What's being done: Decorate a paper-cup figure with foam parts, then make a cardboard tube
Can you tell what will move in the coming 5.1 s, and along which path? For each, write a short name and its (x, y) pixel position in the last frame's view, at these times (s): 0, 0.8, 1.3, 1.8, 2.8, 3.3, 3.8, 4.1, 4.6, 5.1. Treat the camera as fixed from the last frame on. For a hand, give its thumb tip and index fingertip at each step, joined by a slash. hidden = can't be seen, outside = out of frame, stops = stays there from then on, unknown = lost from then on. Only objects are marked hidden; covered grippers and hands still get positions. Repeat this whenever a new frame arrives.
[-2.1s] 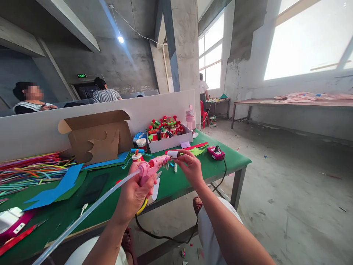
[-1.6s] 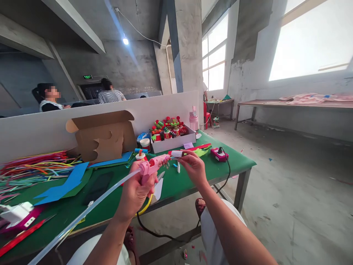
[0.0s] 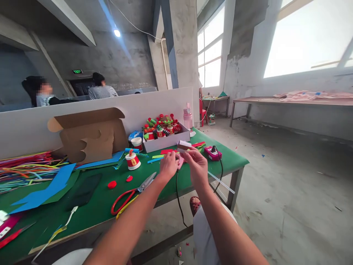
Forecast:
small white cardboard tube: (184, 146) (128, 186) (128, 186) (125, 183) (127, 183) (125, 181) (128, 181) (125, 183) (121, 183) (120, 179)
left hand: (175, 159)/(175, 157) (118, 196)/(126, 194) (121, 196)/(126, 193) (124, 190)/(123, 189) (125, 188)/(126, 187) (123, 186)/(125, 187) (119, 186)/(122, 180) (125, 188)/(126, 188) (122, 187)/(125, 186) (121, 182)/(125, 179)
right hand: (183, 152)/(183, 153) (136, 169)/(139, 184) (131, 179)/(138, 183) (128, 177)/(138, 183) (128, 177)/(139, 186) (122, 188)/(131, 186) (124, 185)/(135, 184) (122, 188)/(132, 188) (122, 188)/(131, 188) (125, 180)/(131, 171)

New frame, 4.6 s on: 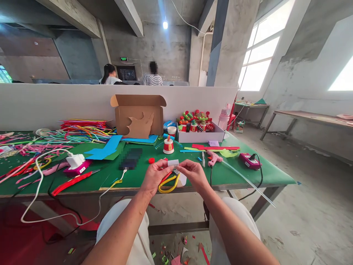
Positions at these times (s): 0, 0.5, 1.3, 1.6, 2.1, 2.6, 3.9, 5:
small white cardboard tube: (173, 163) (171, 159) (176, 168) (176, 169) (178, 173) (173, 166) (184, 167) hidden
left hand: (176, 166)/(174, 166) (174, 161)/(173, 160) (176, 174)/(176, 159) (175, 174)/(175, 162) (176, 176)/(179, 166) (172, 169)/(173, 160) (186, 173)/(183, 164) (177, 166)/(173, 158)
right hand: (175, 167)/(178, 169) (177, 161)/(178, 155) (177, 166)/(173, 164) (177, 167)/(171, 165) (178, 168)/(172, 167) (183, 161)/(183, 162) (180, 172)/(180, 165) unknown

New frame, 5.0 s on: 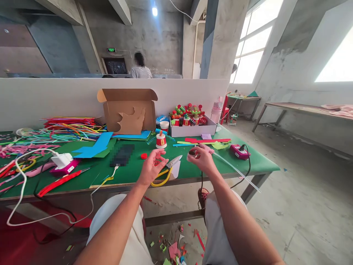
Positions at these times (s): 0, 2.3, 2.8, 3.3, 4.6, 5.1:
small white cardboard tube: hidden (188, 162) (188, 162) (191, 157) (183, 155) (180, 155)
left hand: (169, 159)/(165, 152) (168, 139)/(163, 135) unknown

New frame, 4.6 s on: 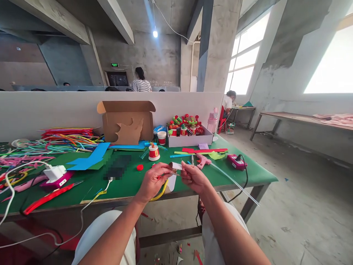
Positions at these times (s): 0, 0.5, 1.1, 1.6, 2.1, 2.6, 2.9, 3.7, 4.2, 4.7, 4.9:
small white cardboard tube: (177, 167) (175, 167) (174, 167) (173, 166) (171, 166) (169, 167) (169, 168) (171, 165) (171, 164) (168, 163) (164, 160)
left hand: (172, 173)/(175, 175) (172, 170)/(169, 172) (172, 169)/(169, 172) (173, 168)/(169, 172) (173, 167)/(168, 170) (171, 166)/(167, 171) (172, 168)/(168, 173) (173, 167)/(170, 168) (175, 166)/(171, 169) (170, 163)/(168, 165) (161, 160)/(160, 163)
right hand: (182, 162)/(185, 171) (179, 164)/(183, 172) (178, 164)/(181, 173) (175, 169)/(177, 171) (174, 166)/(174, 171) (171, 168)/(173, 169) (172, 167)/(174, 173) (172, 166)/(173, 167) (173, 166)/(175, 168) (176, 161)/(174, 163) (183, 159)/(185, 164)

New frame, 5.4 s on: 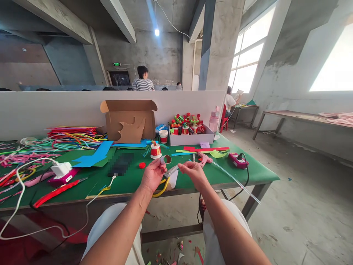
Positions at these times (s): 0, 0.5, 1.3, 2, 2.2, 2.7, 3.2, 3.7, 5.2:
small white cardboard tube: (166, 160) (171, 162) (169, 161) (176, 160) (176, 168) (172, 162) (174, 164) (174, 164) (171, 163)
left hand: (162, 158)/(161, 161) (169, 161)/(168, 166) (172, 161)/(170, 163) (178, 166)/(175, 167) (170, 163)/(172, 162) (171, 162)/(169, 164) (176, 166)/(171, 169) (174, 165)/(171, 169) (172, 164)/(170, 169)
right hand: (177, 165)/(182, 172) (174, 164)/(173, 165) (180, 159)/(175, 165) (181, 160)/(181, 161) (178, 165)/(179, 167) (179, 160)/(178, 165) (173, 166)/(179, 170) stops

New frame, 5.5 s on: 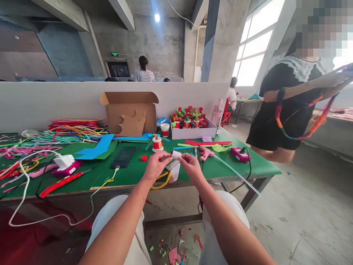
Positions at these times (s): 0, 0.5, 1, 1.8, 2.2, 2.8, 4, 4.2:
left hand: (173, 158)/(173, 157) (177, 159)/(174, 161) (175, 159)/(171, 163) (177, 159)/(172, 163) (177, 158)/(172, 162) (168, 153)/(169, 155) (179, 163)/(178, 163) (177, 161)/(177, 165)
right hand: (177, 157)/(180, 160) (176, 157)/(178, 161) (174, 159)/(178, 163) (175, 159)/(176, 162) (175, 159)/(178, 162) (180, 154)/(177, 155) (179, 154)/(178, 152) (179, 154)/(178, 152)

